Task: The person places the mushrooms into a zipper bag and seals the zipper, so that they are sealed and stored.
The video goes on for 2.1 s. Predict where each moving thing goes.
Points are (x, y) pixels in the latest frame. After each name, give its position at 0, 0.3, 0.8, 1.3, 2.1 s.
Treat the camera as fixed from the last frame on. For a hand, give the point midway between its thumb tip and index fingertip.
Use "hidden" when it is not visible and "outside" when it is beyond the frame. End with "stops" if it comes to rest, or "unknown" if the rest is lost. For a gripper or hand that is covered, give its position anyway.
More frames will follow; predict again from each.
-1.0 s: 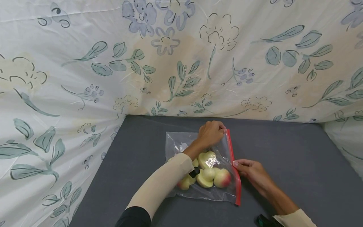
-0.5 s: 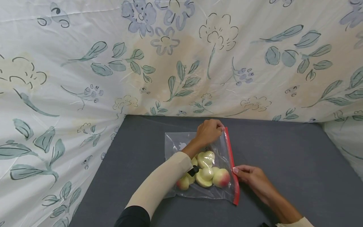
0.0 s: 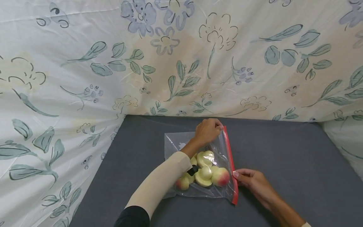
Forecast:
right hand: (233, 175) (233, 177) (235, 182) (236, 187) unknown

